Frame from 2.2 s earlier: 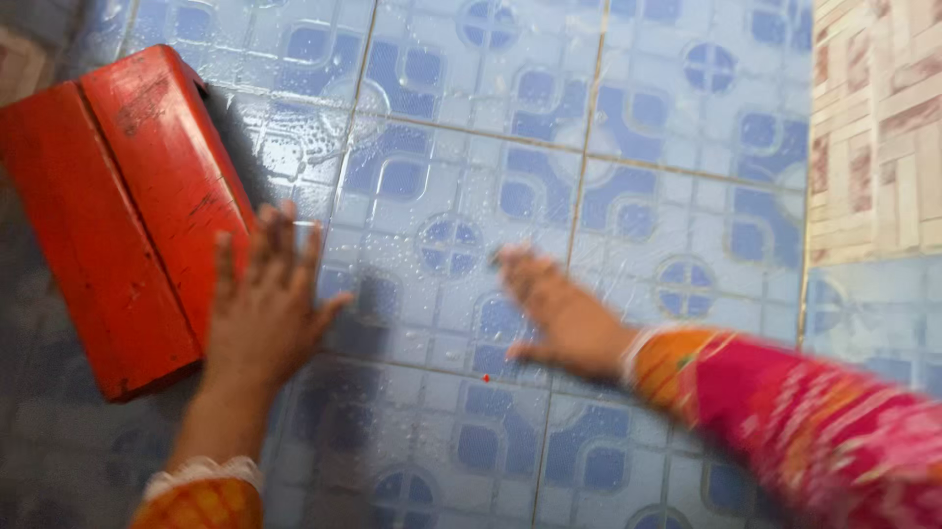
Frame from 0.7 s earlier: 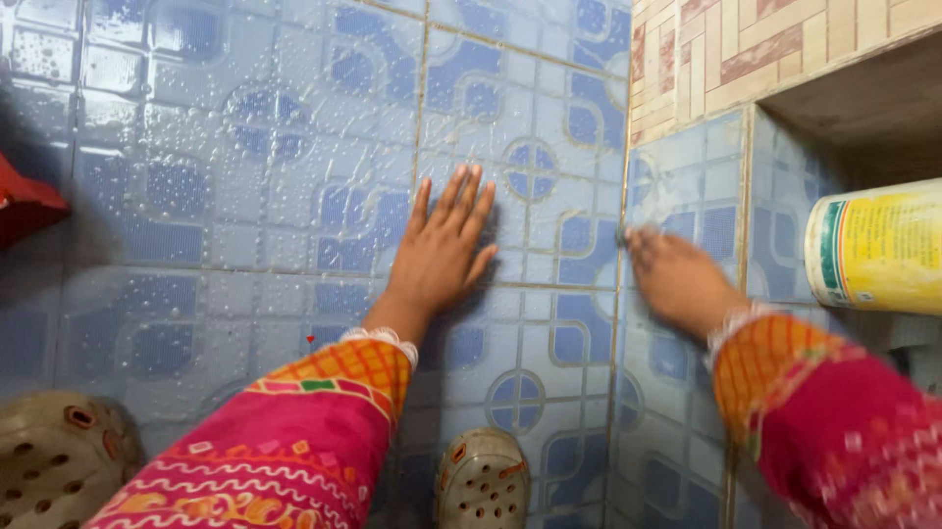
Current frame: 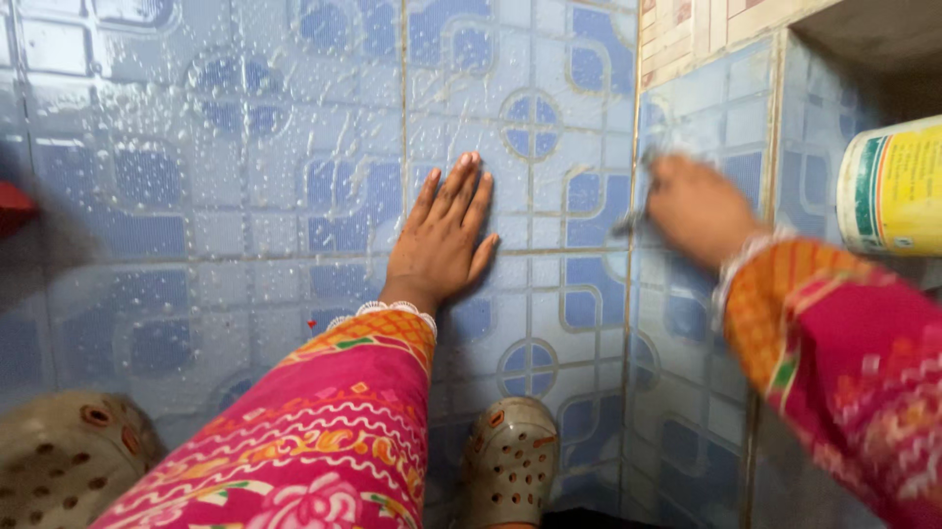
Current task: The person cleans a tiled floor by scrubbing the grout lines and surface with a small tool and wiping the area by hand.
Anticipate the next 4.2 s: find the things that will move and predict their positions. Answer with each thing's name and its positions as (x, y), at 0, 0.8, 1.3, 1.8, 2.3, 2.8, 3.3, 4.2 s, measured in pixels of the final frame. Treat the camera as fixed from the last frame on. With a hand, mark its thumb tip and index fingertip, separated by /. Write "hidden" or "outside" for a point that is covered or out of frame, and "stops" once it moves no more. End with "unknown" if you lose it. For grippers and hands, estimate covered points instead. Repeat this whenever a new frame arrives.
small steel wool scrubber: (648, 162) (639, 166) (644, 219) (656, 315) (680, 178) (696, 269) (708, 325) (638, 300)
left hand: (494, 236)/(483, 172) (495, 236)/(485, 172) (499, 239)/(489, 173) (499, 237)/(490, 171) (499, 244)/(498, 179) (581, 283)/(583, 215) (648, 262)/(629, 182) (616, 258)/(596, 190)
right hand: (659, 215)/(666, 206) (658, 192)/(651, 175) (665, 238)/(652, 231) (677, 340)/(662, 329) (697, 197)/(692, 183) (724, 293)/(705, 266) (731, 357)/(702, 320) (653, 313)/(645, 302)

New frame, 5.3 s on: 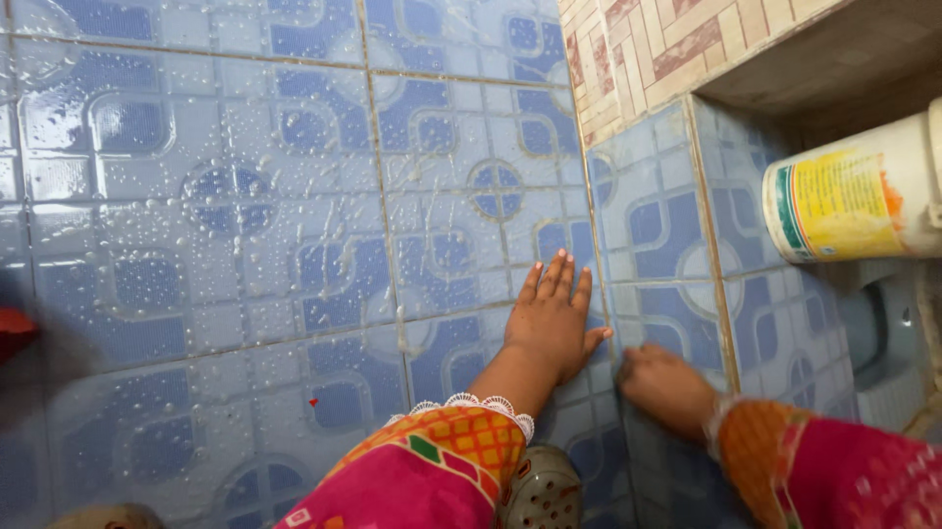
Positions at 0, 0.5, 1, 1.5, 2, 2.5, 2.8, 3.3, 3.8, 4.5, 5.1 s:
small steel wool scrubber: (621, 373) (614, 281) (621, 288) (633, 421) (616, 229) (618, 329) (626, 253) (609, 328) (624, 422) (630, 370) (636, 244)
left hand: (607, 327)/(583, 266) (591, 338)/(570, 274) (588, 364)/(580, 300) (601, 343)/(581, 277) (595, 357)/(579, 293) (590, 371)/(577, 308) (589, 365)/(576, 301) (593, 366)/(577, 302) (594, 361)/(579, 296) (594, 369)/(584, 307) (590, 383)/(586, 320)
right hand: (644, 389)/(638, 379) (632, 300)/(626, 291) (635, 304)/(630, 294) (659, 455)/(665, 449) (639, 245)/(628, 237) (637, 343)/(631, 330) (650, 280)/(637, 274) (625, 350)/(621, 339) (641, 443)/(641, 433) (647, 405)/(644, 402) (653, 261)/(655, 257)

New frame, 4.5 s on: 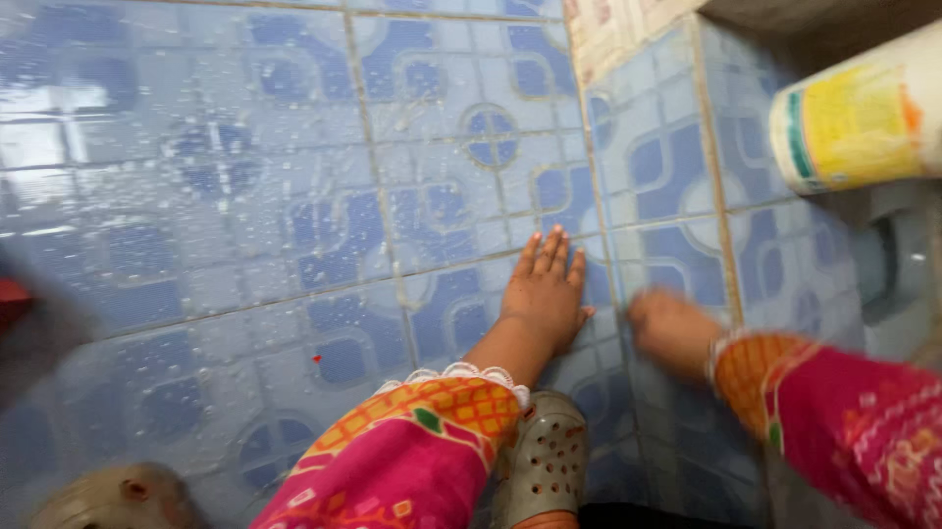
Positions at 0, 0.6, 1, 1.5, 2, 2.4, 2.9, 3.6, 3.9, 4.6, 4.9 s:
small steel wool scrubber: (631, 312) (633, 179) (668, 349) (674, 116) (689, 253) (678, 190) (683, 227) (674, 304) (651, 125) (630, 298) (612, 138)
left hand: (594, 310)/(582, 249) (591, 324)/(584, 262) (596, 327)/(588, 266) (598, 316)/(587, 254) (609, 311)/(597, 252) (603, 282)/(590, 222) (609, 307)/(598, 246) (604, 299)/(591, 239) (585, 302)/(571, 243) (606, 326)/(598, 265) (595, 303)/(582, 242)
right hand: (649, 344)/(646, 341) (651, 196)/(654, 192) (698, 383)/(694, 374) (701, 131)/(679, 119) (738, 276)/(690, 248) (731, 219)/(684, 185) (730, 262)/(687, 223) (697, 326)/(674, 300) (682, 129)/(661, 127) (650, 315)/(647, 306) (625, 149)/(626, 148)

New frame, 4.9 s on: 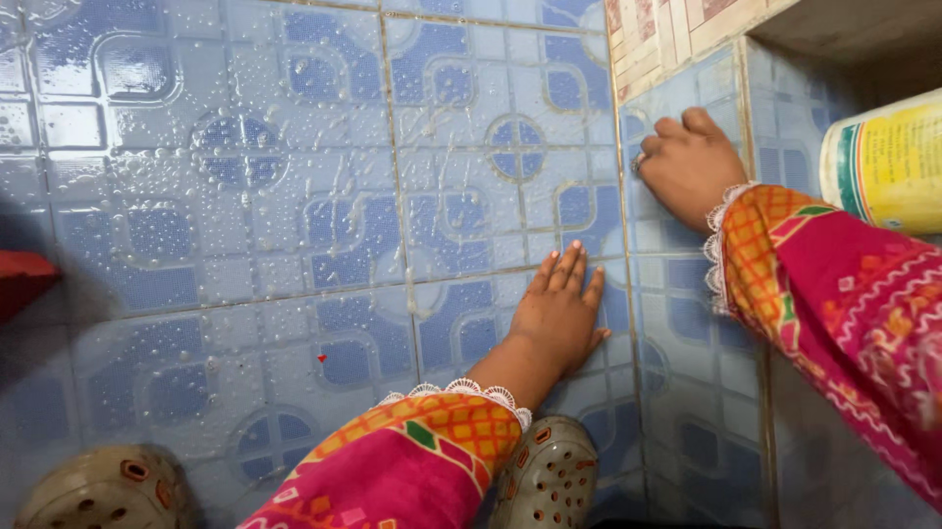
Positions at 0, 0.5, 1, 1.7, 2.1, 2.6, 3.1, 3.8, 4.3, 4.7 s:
small steel wool scrubber: (640, 163) (635, 390) (634, 268) (657, 212) (657, 421) (694, 341) (704, 313) (725, 244) (726, 308) (722, 167)
left hand: (607, 332)/(599, 268) (626, 347)/(621, 280) (606, 343)/(593, 275) (608, 376)/(603, 308) (594, 365)/(587, 300) (622, 401)/(622, 332) (619, 418)/(621, 348) (611, 368)/(608, 303) (632, 330)/(618, 263) (582, 282)/(600, 241)
right hand: (654, 176)/(655, 174) (657, 420)/(659, 407) (655, 291)/(654, 284) (674, 237)/(675, 236) (685, 454)/(694, 454) (722, 370)/(709, 348) (731, 339)/(726, 332) (767, 287)/(729, 248) (776, 351)/(732, 310) (752, 196)/(729, 180)

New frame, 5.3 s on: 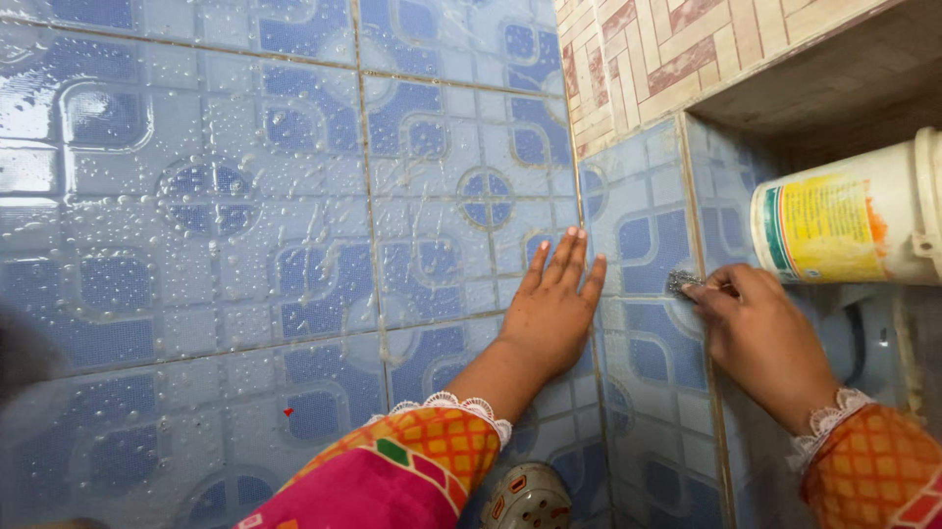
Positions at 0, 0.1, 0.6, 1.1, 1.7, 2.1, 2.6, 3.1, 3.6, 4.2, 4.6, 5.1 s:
small steel wool scrubber: (681, 282) (684, 283) (668, 128) (599, 351) (560, 384) (469, 309) (460, 337) (495, 326) (515, 383) hidden hidden hidden
left hand: (578, 310)/(598, 256) (571, 311)/(590, 253) (577, 305)/(586, 246) (497, 332)/(497, 275) (503, 319)/(494, 262) (460, 323)/(451, 261) (431, 339)/(417, 282) (426, 335)/(413, 279) (435, 346)/(422, 286) (432, 338)/(419, 277) (439, 335)/(426, 275) (440, 338)/(426, 276)
right hand: (706, 312)/(684, 290) (710, 308)/(690, 291) (666, 153)/(667, 151) (597, 365)/(604, 359) (572, 407)/(563, 376) (476, 324)/(479, 309) (469, 354)/(464, 331) (502, 329)/(496, 318) (514, 374)/(510, 369) (484, 350)/(516, 304) (484, 235)/(522, 191) (505, 391)/(542, 329)

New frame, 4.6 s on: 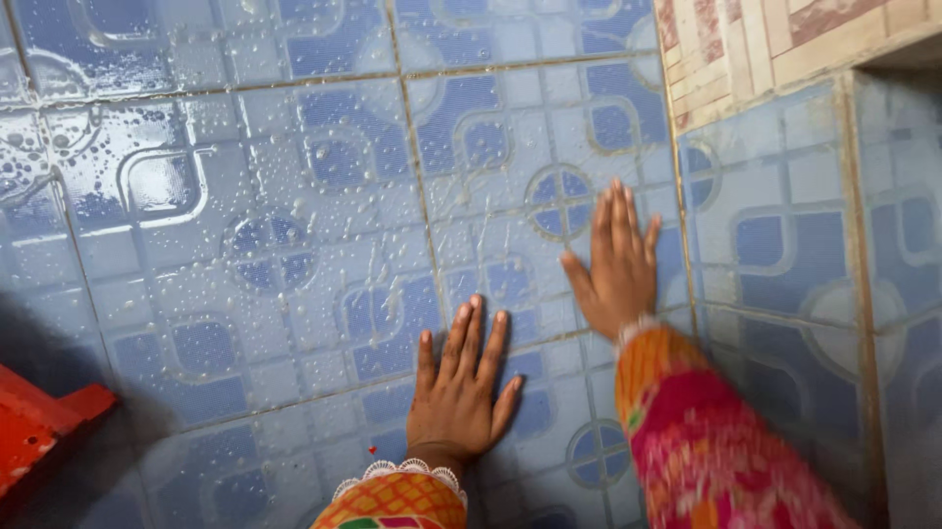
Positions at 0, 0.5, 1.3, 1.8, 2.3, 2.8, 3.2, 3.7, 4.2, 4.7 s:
left hand: (517, 376)/(498, 311) (519, 379)/(499, 314) (538, 416)/(510, 334) outside outside (535, 373)/(523, 311) (527, 355)/(518, 295) (521, 353)/(510, 293) (522, 361)/(512, 301) (521, 353)/(512, 293)
right hand: (563, 252)/(608, 192) (594, 428)/(637, 354) (558, 275)/(613, 208) (550, 350)/(602, 279) (542, 362)/(593, 293) (601, 390)/(657, 324) (606, 426)/(661, 349) (558, 376)/(605, 288) (570, 369)/(622, 284) (553, 347)/(596, 256)

